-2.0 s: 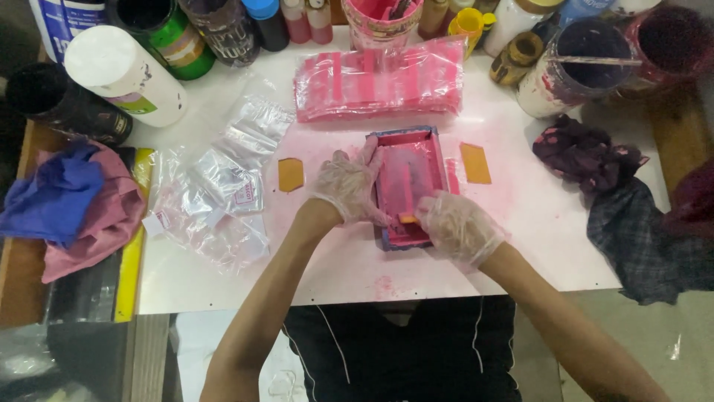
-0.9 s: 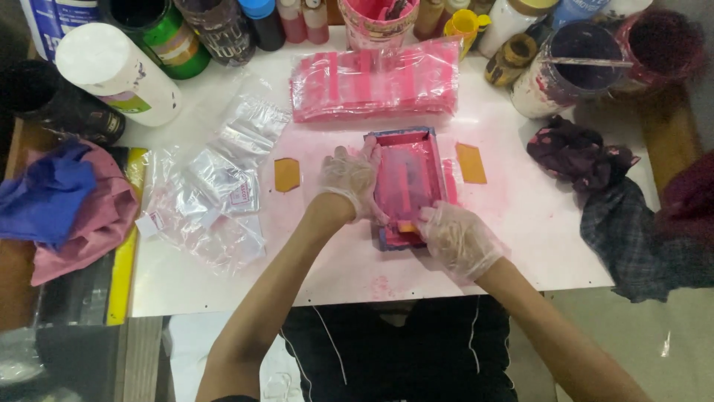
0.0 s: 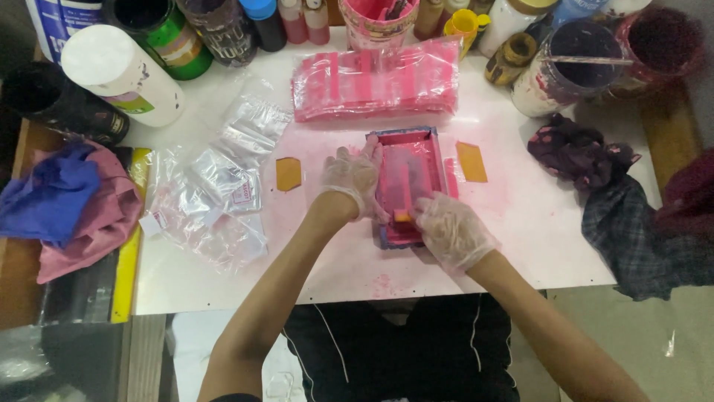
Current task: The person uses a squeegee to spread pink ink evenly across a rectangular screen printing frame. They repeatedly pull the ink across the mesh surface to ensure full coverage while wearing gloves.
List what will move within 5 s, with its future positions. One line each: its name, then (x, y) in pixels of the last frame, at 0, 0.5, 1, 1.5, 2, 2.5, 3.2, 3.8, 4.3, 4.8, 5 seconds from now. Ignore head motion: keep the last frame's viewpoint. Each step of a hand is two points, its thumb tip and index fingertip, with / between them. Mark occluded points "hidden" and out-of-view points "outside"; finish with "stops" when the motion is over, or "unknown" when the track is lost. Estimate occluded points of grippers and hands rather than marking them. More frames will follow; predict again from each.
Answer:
small orange squeegee: (404, 216) (400, 150) (405, 208) (399, 145) (406, 228) (395, 144) (415, 155) (406, 134) stops
left hand: (391, 228)/(379, 148) (390, 229)/(377, 148) (390, 228)/(379, 147) (388, 228)/(379, 147) (392, 229)/(379, 148) (391, 228)/(378, 147) (388, 229)/(382, 151) (393, 232)/(378, 154) (384, 163)/(368, 159) (392, 168)/(378, 171) (390, 167)/(375, 171)
right hand: (415, 229)/(407, 217) (405, 168)/(398, 159) (414, 221)/(405, 212) (407, 164)/(407, 163) (416, 241)/(407, 226) (407, 155)/(402, 155) (421, 153)/(421, 144) (454, 105)/(451, 102) (472, 169)/(476, 175) (463, 189)/(467, 189) (460, 198)/(462, 193)

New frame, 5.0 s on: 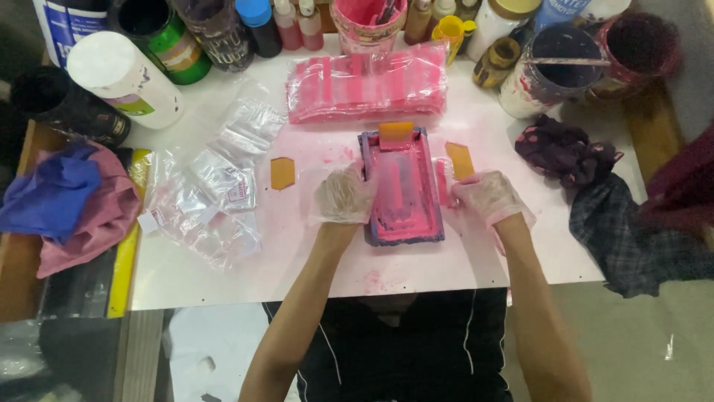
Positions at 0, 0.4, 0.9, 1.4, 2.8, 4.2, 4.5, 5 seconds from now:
pink-inked screen printing frame: (402, 185) (401, 185) (359, 182) (327, 187) (422, 153) (349, 192) stops
small orange squeegee: (396, 134) (397, 134) (346, 127) (307, 130) (450, 88) (347, 152) (349, 197) (347, 154)
left hand: (381, 166)/(367, 170) (378, 169)/(365, 174) (326, 169)/(320, 172) (292, 175)/(291, 178) (394, 125)/(377, 127) (330, 176)/(318, 190) (327, 169)/(315, 188) (332, 180)/(320, 190)
right hand: (448, 195)/(451, 191) (447, 199)/(450, 193) (456, 191)/(461, 187) (475, 162)/(478, 163) (459, 105)/(467, 100) (358, 156)/(359, 155) (362, 200)/(361, 202) (356, 161)/(359, 164)

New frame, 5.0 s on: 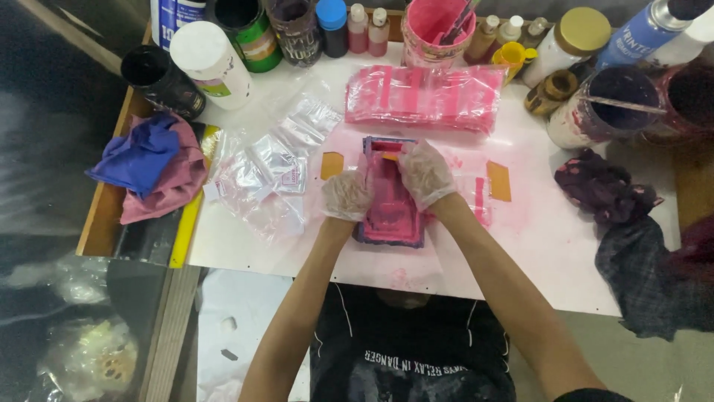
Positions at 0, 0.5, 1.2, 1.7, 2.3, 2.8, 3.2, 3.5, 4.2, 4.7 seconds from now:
small orange squeegee: (393, 156) (390, 217) (390, 209) (393, 160) (391, 224) (392, 158) (392, 222) (394, 166) (388, 208) (387, 190)
right hand: (401, 164)/(403, 167) (400, 218)/(398, 231) (407, 226)/(403, 219) (399, 164)/(402, 166) (403, 240)/(398, 225) (398, 162)/(401, 168) (404, 236)/(404, 232) (404, 175)/(405, 173) (402, 225)/(399, 220) (400, 205)/(397, 198)

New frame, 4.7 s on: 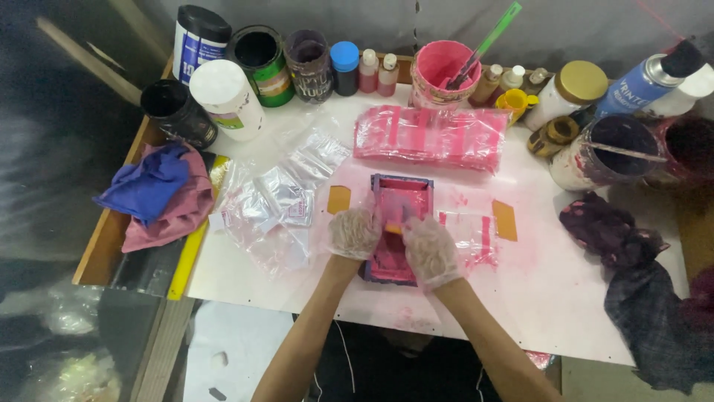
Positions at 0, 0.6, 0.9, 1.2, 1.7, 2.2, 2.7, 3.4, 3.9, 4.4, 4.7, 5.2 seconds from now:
pink-inked screen printing frame: (399, 230) (401, 230) (399, 230) (400, 230) (400, 232) (402, 232) (401, 233) (402, 234) (398, 228) (323, 232) (327, 236) (418, 229)
small orange squeegee: (395, 228) (405, 192) (397, 227) (396, 244) (395, 227) (411, 207) (408, 186) (408, 186) (402, 181) (311, 180) (317, 184) (431, 174)
left hand: (380, 210)/(372, 221) (384, 216)/(372, 219) (384, 214)/(373, 220) (381, 212)/(372, 220) (385, 209)/(374, 225) (386, 216)/(373, 223) (385, 215)/(372, 219) (389, 217)/(376, 204) (384, 212)/(371, 208) (300, 219)/(297, 215) (302, 222)/(305, 218) (399, 212)/(391, 189)
right hand: (407, 243)/(404, 236) (414, 205)/(417, 205) (406, 237)/(405, 236) (411, 253)/(403, 246) (405, 239)/(401, 229) (411, 214)/(410, 207) (426, 181)/(426, 169) (497, 218)/(478, 184) (486, 221)/(471, 188) (505, 224)/(478, 182) (507, 199)/(494, 191) (445, 175)/(444, 158)

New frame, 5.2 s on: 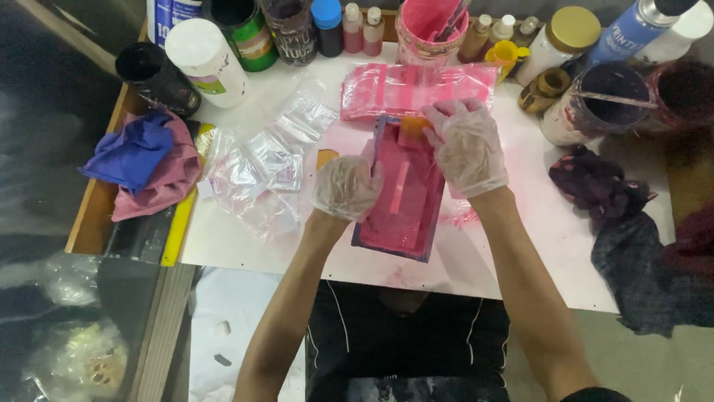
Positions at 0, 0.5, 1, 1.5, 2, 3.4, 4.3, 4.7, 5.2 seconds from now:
pink-inked screen printing frame: (402, 186) (425, 149) (356, 188) stops
small orange squeegee: (414, 131) (454, 106) (373, 148) (360, 147) (356, 148) (351, 176) (348, 169) (346, 216) (346, 171)
left hand: (382, 169)/(374, 147) (386, 143)/(377, 126) (338, 170)/(329, 158) (329, 173)/(322, 164) (328, 171)/(317, 162) (336, 174)/(327, 159) (333, 175)/(324, 159) (328, 166)/(320, 180) (332, 168)/(325, 181)
right hand: (427, 129)/(426, 112) (455, 110)/(465, 104) (377, 157)/(382, 148) (360, 155)/(366, 142) (357, 153)/(362, 139) (351, 177)/(361, 170) (348, 174)/(355, 172) (357, 214)/(357, 214) (355, 185)/(352, 179)

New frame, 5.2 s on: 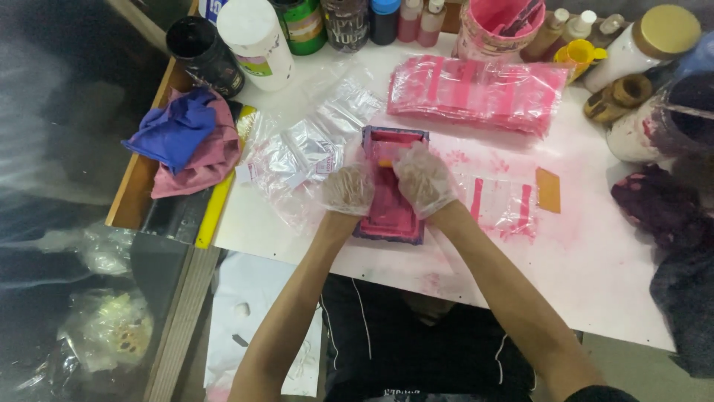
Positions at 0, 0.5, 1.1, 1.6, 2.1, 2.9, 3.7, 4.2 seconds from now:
small orange squeegee: (388, 163) (389, 188) (387, 208) (390, 149) (386, 220) (389, 215) (389, 184) (387, 164)
right hand: (397, 179)/(393, 172) (401, 197)/(402, 193) (399, 215)/(398, 212) (391, 167)/(396, 157) (388, 221)/(393, 221) (404, 219)/(400, 215) (402, 194)/(402, 190) (388, 189)/(396, 182)

